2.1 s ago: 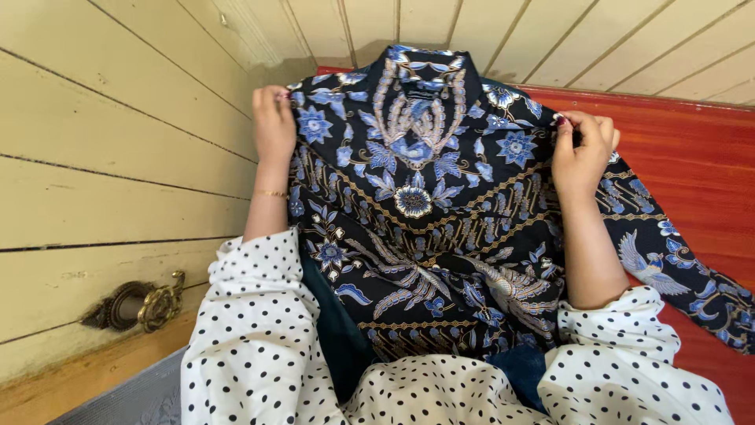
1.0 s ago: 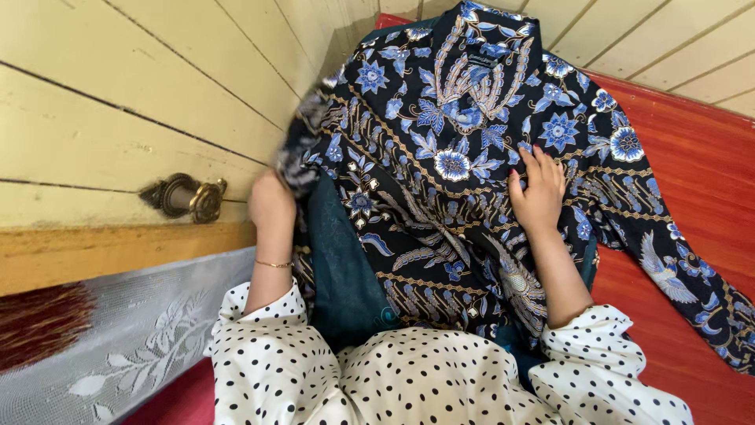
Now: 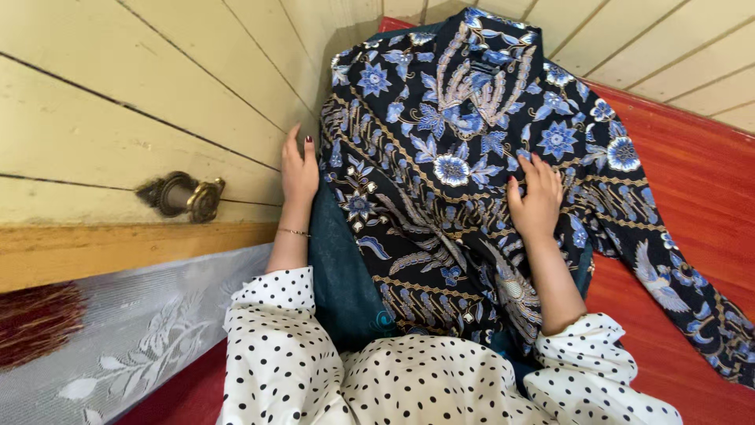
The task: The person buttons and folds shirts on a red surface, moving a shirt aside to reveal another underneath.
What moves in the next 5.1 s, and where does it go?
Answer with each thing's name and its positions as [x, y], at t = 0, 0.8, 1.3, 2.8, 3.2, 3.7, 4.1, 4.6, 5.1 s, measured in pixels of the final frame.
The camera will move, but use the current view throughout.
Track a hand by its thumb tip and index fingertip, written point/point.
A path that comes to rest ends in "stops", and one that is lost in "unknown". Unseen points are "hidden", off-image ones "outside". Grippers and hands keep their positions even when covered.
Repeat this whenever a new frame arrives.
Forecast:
black and blue batik shirt: [451, 220] [445, 226] [433, 252] [446, 260] [457, 261] [456, 244] [454, 243] [457, 250] [461, 244]
left hand: [306, 146]/[297, 132] [347, 231]/[344, 229] [300, 239]/[303, 235] [261, 293]/[263, 290] [281, 234]/[289, 234] [288, 253]/[293, 259] [299, 296]/[290, 295] [434, 316]/[447, 294] [443, 307]/[449, 294]
right hand: [512, 181]/[522, 159] [568, 313]/[576, 311] [566, 369]/[558, 371] [622, 333]/[626, 339] [698, 309]/[695, 313] [612, 341]/[614, 347] [641, 344]/[642, 347] [455, 320]/[470, 307] [484, 311]/[486, 311]

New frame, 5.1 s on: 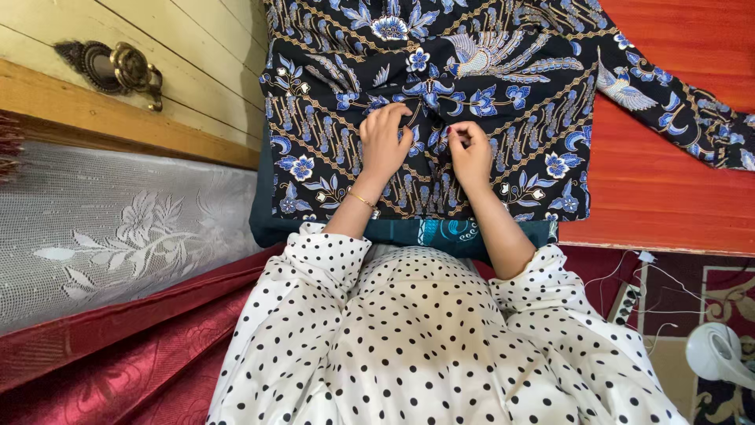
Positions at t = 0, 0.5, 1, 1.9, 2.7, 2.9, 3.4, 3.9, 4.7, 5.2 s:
left hand: [405, 129]/[408, 112] [427, 156]/[421, 150] [425, 158]/[420, 153] [424, 165]/[423, 160] [426, 162]/[424, 158] [426, 162]/[424, 159] [432, 162]/[429, 158] [437, 155]/[433, 146] [414, 139]/[412, 137] [431, 152]/[420, 141]
right hand: [451, 132]/[453, 132] [455, 141]/[448, 141] [434, 155]/[440, 153] [435, 166]/[440, 159] [436, 162]/[442, 157] [436, 165]/[438, 158] [441, 142]/[454, 128] [459, 129]/[459, 125] [429, 150]/[436, 138] [455, 139]/[449, 138]

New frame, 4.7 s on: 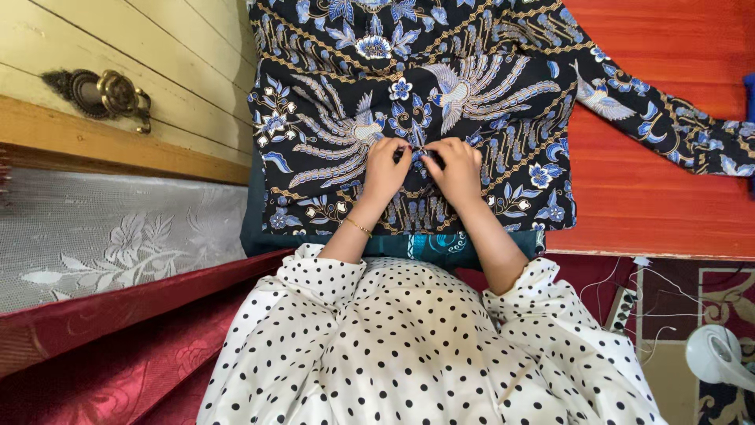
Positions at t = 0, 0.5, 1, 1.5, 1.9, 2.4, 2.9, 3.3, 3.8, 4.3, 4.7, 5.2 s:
black and blue batik shirt: [394, 89] [392, 88] [392, 90] [394, 86] [392, 84] [398, 81] [401, 80] [404, 79] [405, 79] [398, 79] [398, 85] [382, 122]
left hand: [407, 150]/[405, 147] [425, 161]/[414, 151] [418, 159]/[414, 154] [419, 163]/[415, 158] [419, 162]/[415, 156] [423, 164]/[420, 157] [412, 113]/[407, 112] [413, 117]/[410, 114] [414, 119]/[411, 116] [319, 127]/[307, 115] [261, 137]/[257, 138] [241, 172]/[233, 175]
right hand: [422, 159]/[428, 148] [448, 148]/[442, 148] [428, 162]/[432, 156] [428, 160]/[433, 155] [430, 165]/[427, 156] [428, 103]/[434, 89] [435, 111]/[424, 101] [423, 115]/[426, 108] [423, 112]/[424, 105] [525, 111]/[531, 99] [570, 94]/[579, 100] [544, 205]/[547, 196]

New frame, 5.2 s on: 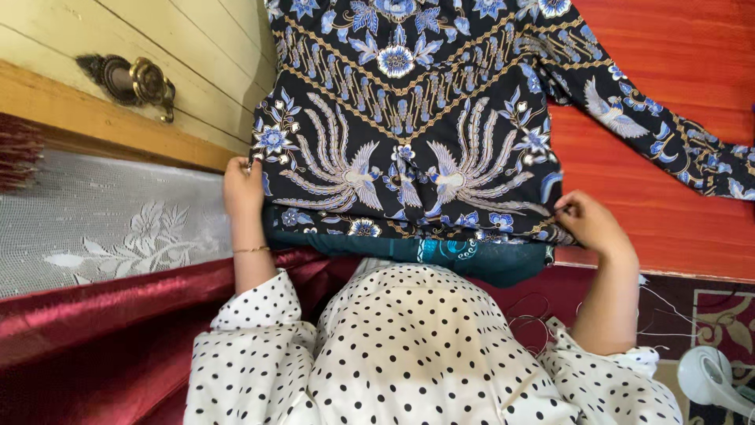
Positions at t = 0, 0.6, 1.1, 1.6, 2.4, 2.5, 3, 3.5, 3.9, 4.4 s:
black and blue batik shirt: [402, 122] [403, 127] [408, 118] [410, 107] [407, 106] [408, 105] [409, 104] [401, 94] stops
left hand: [257, 160]/[248, 162] [388, 148]/[394, 144] [408, 128]/[402, 126] [409, 119]/[406, 117] [405, 116]/[403, 114] [405, 115]/[403, 115] [406, 115]/[403, 113] [397, 61]/[395, 60] [402, 53]/[399, 50] [401, 53]/[398, 52]
right hand: [553, 215]/[556, 207] [406, 164]/[413, 147] [437, 150]/[433, 129] [419, 117]/[420, 111] [413, 115]/[416, 112] [414, 116]/[417, 113] [416, 114]/[417, 104] [418, 57]/[416, 50] [417, 56]/[417, 46] [409, 57]/[414, 55]

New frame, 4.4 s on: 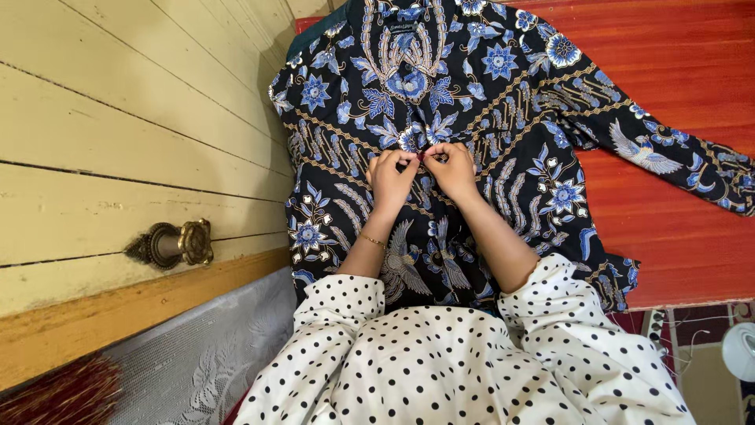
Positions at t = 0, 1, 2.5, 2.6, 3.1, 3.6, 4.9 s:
left hand: [417, 161]/[414, 160] [409, 116]/[404, 111] [404, 104]/[400, 104] [404, 105]/[401, 104] [401, 107]/[400, 104] [396, 94]/[392, 93] [395, 63]/[395, 53]
right hand: [425, 159]/[428, 155] [436, 105]/[442, 95] [422, 101]/[413, 96] [415, 101]/[412, 99] [409, 106]/[413, 102] [414, 93]/[416, 87] [405, 67]/[400, 63]

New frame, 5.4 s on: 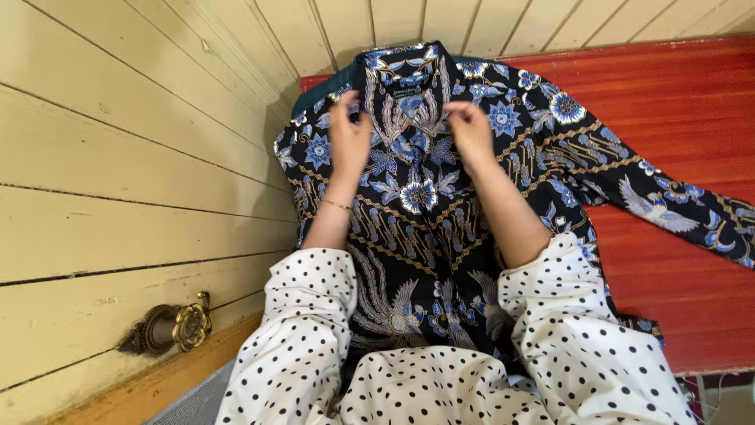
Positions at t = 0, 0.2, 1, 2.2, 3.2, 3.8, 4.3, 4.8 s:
black and blue batik shirt: [429, 250] [431, 249] [432, 253] [423, 266] [436, 284] [432, 253] [433, 248] [425, 263]
left hand: [364, 113]/[354, 91] [340, 104]/[331, 96] [324, 92]/[320, 88] [327, 329]/[307, 306] [293, 382]/[294, 371] [307, 347]/[309, 341] [299, 394]/[296, 392] outside
right hand: [446, 118]/[441, 109] [476, 81]/[485, 56] [473, 55]/[479, 47] [615, 342]/[625, 336] [728, 400]/[731, 395] [602, 315]/[601, 310] [669, 382]/[671, 382] outside/[662, 421]

